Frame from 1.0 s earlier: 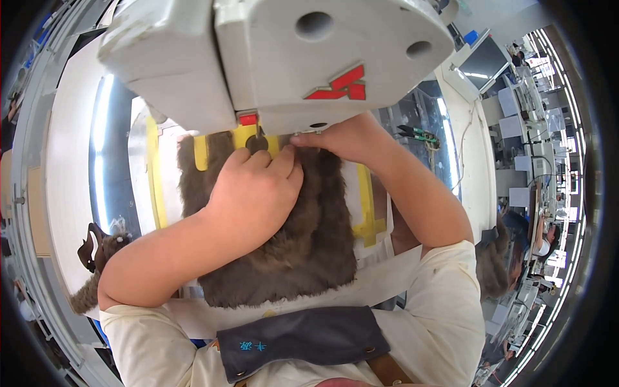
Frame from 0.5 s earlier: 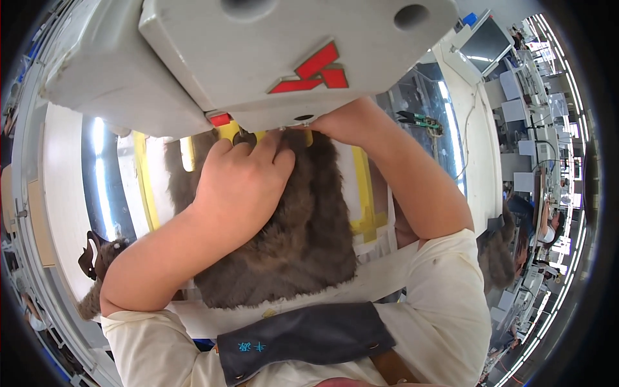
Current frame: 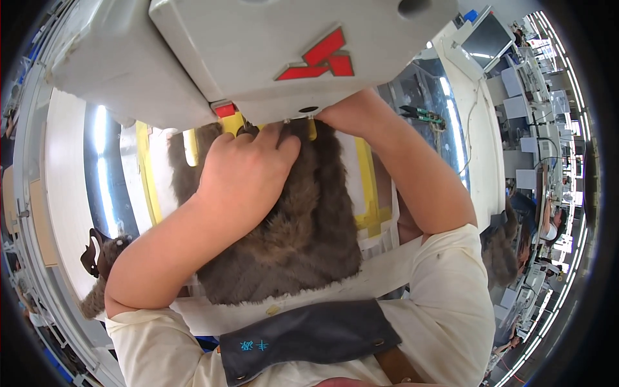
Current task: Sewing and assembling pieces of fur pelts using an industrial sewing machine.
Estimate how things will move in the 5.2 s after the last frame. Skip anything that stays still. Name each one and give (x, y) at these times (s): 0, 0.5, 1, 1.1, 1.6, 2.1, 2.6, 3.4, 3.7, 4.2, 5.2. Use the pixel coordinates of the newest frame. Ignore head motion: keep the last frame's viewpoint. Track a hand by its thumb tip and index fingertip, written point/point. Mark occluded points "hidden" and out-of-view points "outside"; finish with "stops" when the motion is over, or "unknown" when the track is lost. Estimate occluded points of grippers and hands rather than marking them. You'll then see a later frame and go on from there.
brown fur pelt panel with black straps: (279, 223) (277, 219) (280, 216) (284, 219) (278, 213) (278, 219) (275, 223) (259, 200) (272, 204) (281, 207) (271, 204)
left hand: (269, 161)/(272, 154) (267, 159)/(273, 147) (266, 163)/(273, 146) (265, 164)/(272, 146) (262, 157)/(267, 144) (259, 161)/(266, 146) (252, 159)/(262, 139) (239, 142)/(260, 117) (241, 162)/(268, 134) (249, 164)/(273, 138) (237, 152)/(251, 138)
right hand: (297, 107)/(289, 84) (298, 110)/(300, 102) (312, 144)/(295, 129) (312, 148)/(289, 137) (313, 143)/(297, 135) (306, 150)/(304, 149) (303, 153)/(305, 150) (277, 116)/(266, 114) (282, 118)/(266, 115) (304, 109)/(277, 110) (302, 125)/(275, 114)

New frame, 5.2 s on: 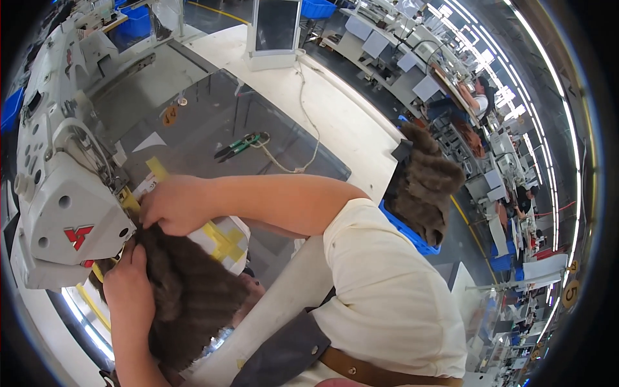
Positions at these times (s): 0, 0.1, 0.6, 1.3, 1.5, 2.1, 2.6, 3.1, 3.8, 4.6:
brown fur pelt panel with black straps: (180, 290) (180, 290) (180, 293) (193, 302) (198, 292) (191, 294) (198, 280) (226, 274) (442, 187) (415, 159)
left hand: (134, 269)/(137, 255) (135, 269)/(137, 251) (137, 279)/(137, 252) (156, 296)/(151, 269) (165, 288)/(159, 262) (150, 286)/(147, 254) (154, 266)/(152, 248) (204, 303)/(194, 277) (200, 285)/(195, 261) (196, 291)/(187, 270)
right hand: (161, 224)/(143, 228) (168, 239)/(151, 241) (167, 240)/(156, 242) (177, 246)/(176, 249) (190, 240)/(186, 241) (202, 256)/(190, 220) (202, 234)/(207, 222) (231, 233)/(227, 219) (470, 162)/(461, 148) (440, 139)/(438, 135)

